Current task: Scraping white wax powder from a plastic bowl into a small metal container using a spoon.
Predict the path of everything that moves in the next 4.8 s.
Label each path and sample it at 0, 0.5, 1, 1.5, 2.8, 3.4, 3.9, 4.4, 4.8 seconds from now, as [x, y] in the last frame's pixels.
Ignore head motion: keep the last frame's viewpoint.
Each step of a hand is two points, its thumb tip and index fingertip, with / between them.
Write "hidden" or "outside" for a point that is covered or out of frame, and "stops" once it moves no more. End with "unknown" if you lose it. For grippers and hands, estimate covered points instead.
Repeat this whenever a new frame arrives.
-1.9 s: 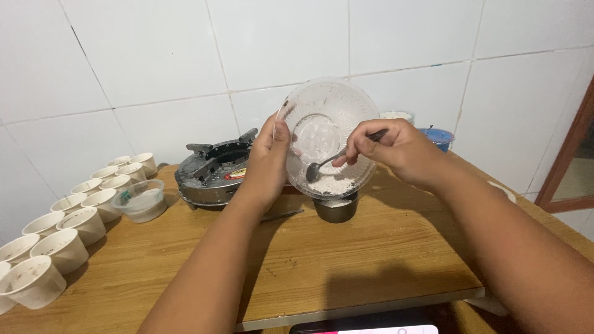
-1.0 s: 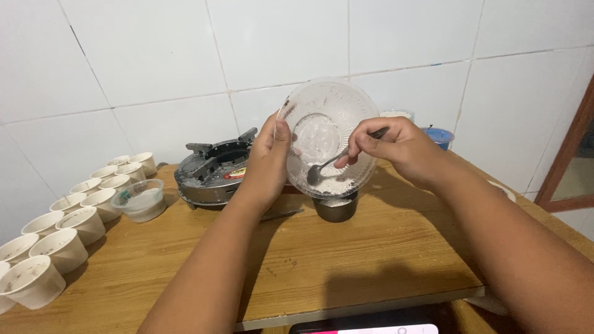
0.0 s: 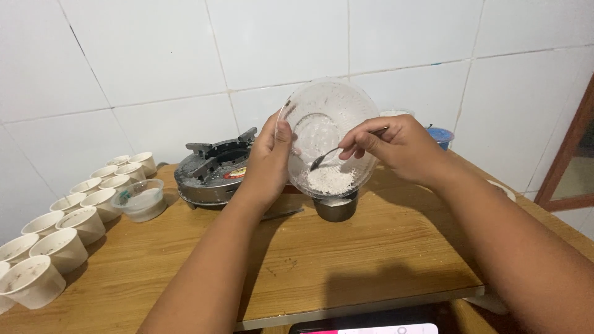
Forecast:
small metal spoon: [345, 145] [349, 142] [357, 138] [361, 136] [346, 141] [347, 149] [345, 144] [349, 148] [342, 152]
left hand: [285, 120]/[296, 106] [283, 119]/[287, 102] [283, 120]/[284, 99] [290, 121]/[288, 98] [287, 118]/[287, 96] [287, 119]/[286, 96] [289, 117]/[285, 94] [292, 125]/[286, 100] [295, 124]/[285, 99]
right hand: [352, 134]/[344, 148] [355, 129]/[346, 142] [363, 118]/[354, 138] [371, 108]/[361, 139] [356, 127]/[343, 142] [350, 139]/[343, 153] [352, 135]/[344, 147] [353, 135]/[346, 151] [348, 139]/[338, 155]

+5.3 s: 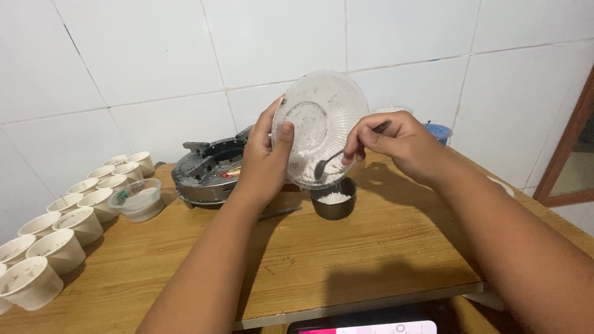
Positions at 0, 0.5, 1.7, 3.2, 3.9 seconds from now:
small metal spoon: [348, 148] [351, 144] [342, 148] [347, 127] [350, 118]
right hand: [353, 127]/[346, 155] [356, 121]/[349, 148] [348, 128]/[336, 151] [351, 127]/[341, 132] [356, 114]/[344, 119]

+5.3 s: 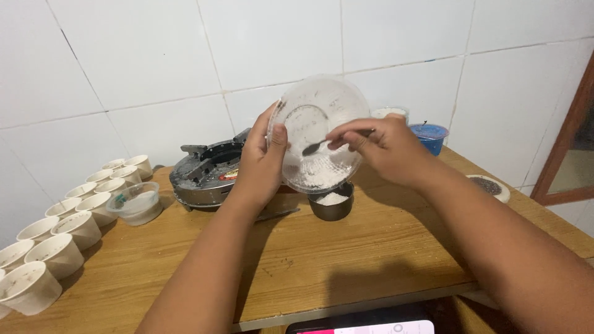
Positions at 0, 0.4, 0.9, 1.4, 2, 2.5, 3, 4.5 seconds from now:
small metal spoon: [336, 138] [326, 127] [335, 114] [336, 137] [338, 144] [337, 142] [346, 137] [330, 157]
right hand: [344, 132]/[328, 138] [341, 126]/[321, 124] [350, 115]/[331, 112] [345, 134]/[329, 136] [337, 141]/[325, 145] [337, 138]/[325, 145] [342, 134]/[335, 143] [324, 158]/[318, 166]

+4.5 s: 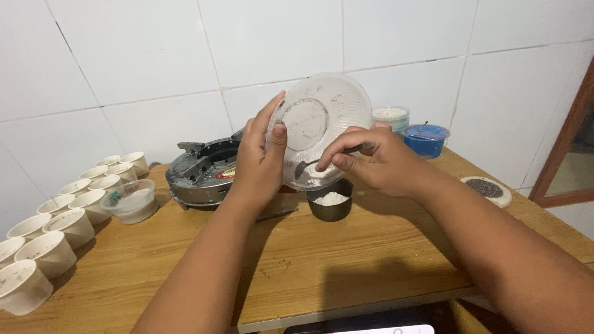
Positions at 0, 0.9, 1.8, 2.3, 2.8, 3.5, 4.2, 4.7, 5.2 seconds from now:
small metal spoon: [329, 156] [334, 153] [346, 151] [343, 151] [339, 149] [341, 148] [347, 151] [347, 147] [346, 144]
right hand: [324, 156]/[317, 165] [334, 137]/[321, 152] [340, 133]/[334, 163] [341, 133]/[332, 161] [338, 135]/[325, 160] [344, 132]/[330, 158] [347, 133]/[339, 160] [344, 133]/[336, 157] [343, 133]/[333, 153]

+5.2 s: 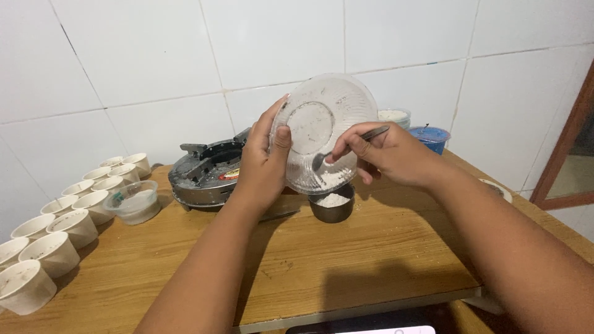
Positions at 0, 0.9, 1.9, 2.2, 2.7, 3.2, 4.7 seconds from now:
right hand: [344, 135]/[334, 155] [350, 130]/[343, 158] [348, 129]/[338, 149] [352, 127]/[347, 155] [350, 128]/[340, 150] [348, 135]/[345, 158] [349, 133]/[344, 152]

